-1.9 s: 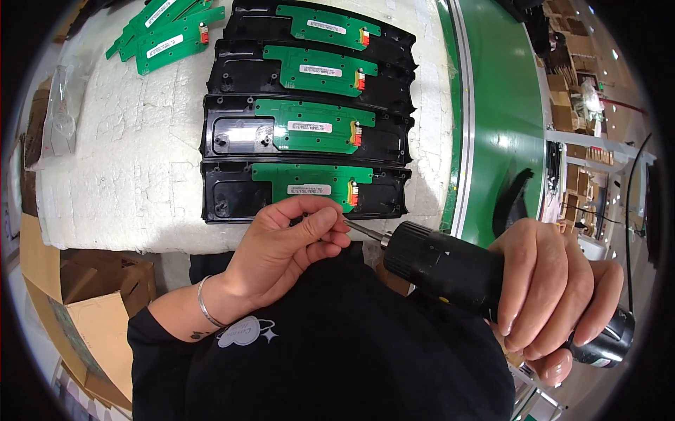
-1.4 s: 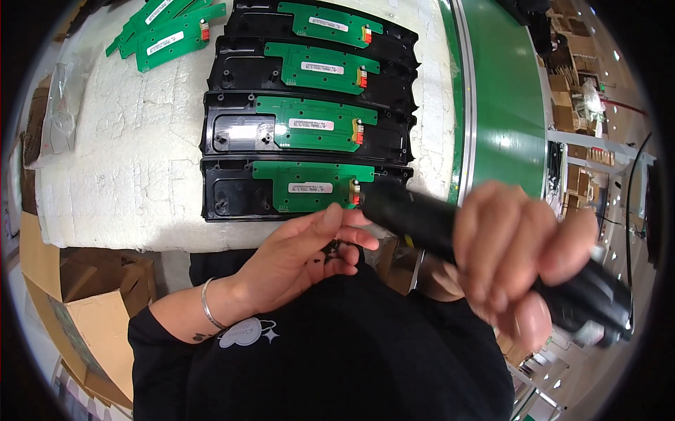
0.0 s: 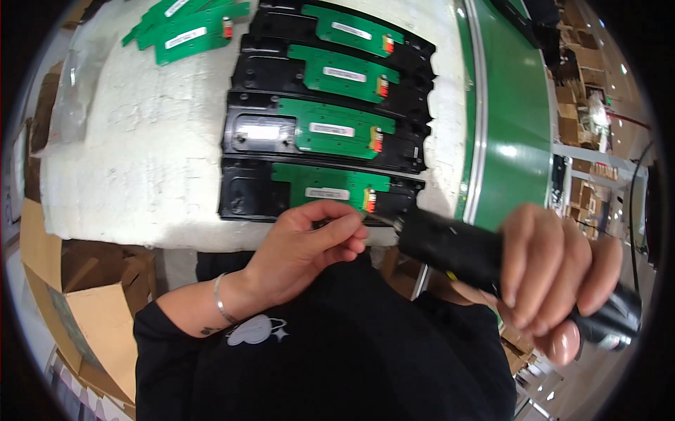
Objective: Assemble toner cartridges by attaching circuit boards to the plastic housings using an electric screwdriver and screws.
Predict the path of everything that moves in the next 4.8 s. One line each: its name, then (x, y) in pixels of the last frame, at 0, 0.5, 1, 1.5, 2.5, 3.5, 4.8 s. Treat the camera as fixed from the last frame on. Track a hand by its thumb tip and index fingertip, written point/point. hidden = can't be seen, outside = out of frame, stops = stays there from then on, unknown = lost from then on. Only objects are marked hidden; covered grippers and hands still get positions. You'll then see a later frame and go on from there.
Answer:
black electric screwdriver: (504, 269) (477, 295) (493, 261) (487, 266) (506, 284) (512, 208) (463, 269)
handful of small black screws: hidden hidden (329, 248) (325, 247) hidden (331, 243) (327, 272)
left hand: (351, 218)/(363, 219) (367, 208)/(391, 218) (350, 249)/(362, 254) (353, 255)/(358, 252) (378, 236)/(397, 242) (362, 251)/(371, 247) (342, 247)/(365, 257)
right hand: (545, 344)/(586, 297) (537, 360)/(561, 321) (495, 293)/(523, 247) (462, 285)/(492, 245) (517, 334)/(548, 298) (513, 214)/(516, 172) (458, 300)/(490, 250)

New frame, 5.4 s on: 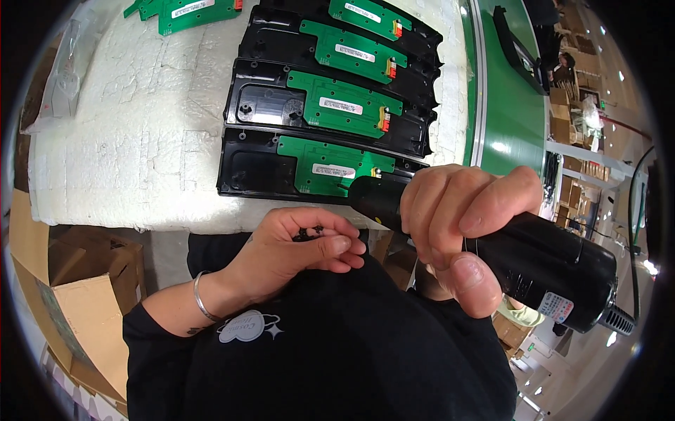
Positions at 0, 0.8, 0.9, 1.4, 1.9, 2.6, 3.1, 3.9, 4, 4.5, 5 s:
black electric screwdriver: (485, 240) (483, 295) (465, 292) (458, 241) (426, 243) (481, 287) (480, 192) (497, 244) (500, 263) (496, 269) (489, 169)
handful of small black screws: (308, 234) hidden hidden hidden (281, 233) (304, 239) (319, 243) hidden hidden hidden (324, 235)
left hand: (345, 240)/(354, 234) (322, 212)/(340, 217) (320, 218)/(344, 224) (324, 236)/(342, 249) (317, 238)/(334, 231) (309, 213)/(333, 213) (327, 216)/(354, 212) (318, 207)/(331, 204) (318, 203)/(329, 200) (327, 200)/(331, 208) (335, 195)/(363, 204)
right hand: (451, 266)/(485, 215) (513, 381)/(558, 343) (494, 378)/(545, 337) (451, 288)/(487, 214) (385, 279)/(430, 218) (516, 386)/(570, 343) (500, 220)/(514, 149) (553, 332)/(598, 269) (555, 362)/(599, 303) (543, 361)/(587, 309) (527, 206)/(542, 130)

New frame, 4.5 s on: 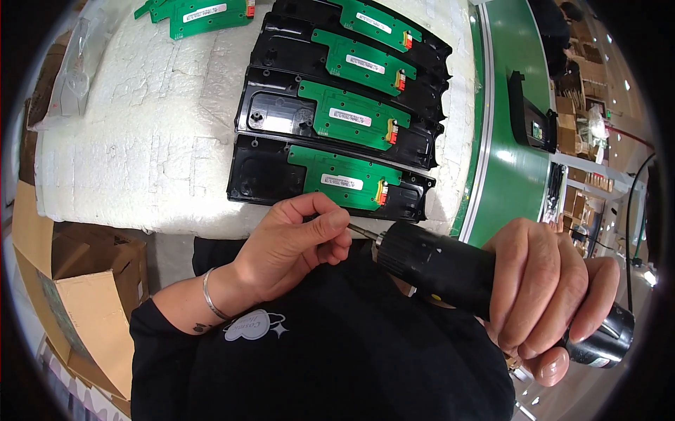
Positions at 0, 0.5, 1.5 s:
black electric screwdriver: (494, 287) (492, 194) (507, 278)
handful of small black screws: hidden (330, 244) (297, 215)
left hand: (335, 212)/(339, 220) (343, 206)/(370, 215) (323, 208)/(338, 204)
right hand: (532, 375)/(577, 329) (526, 230)/(545, 161) (553, 375)/(601, 318)

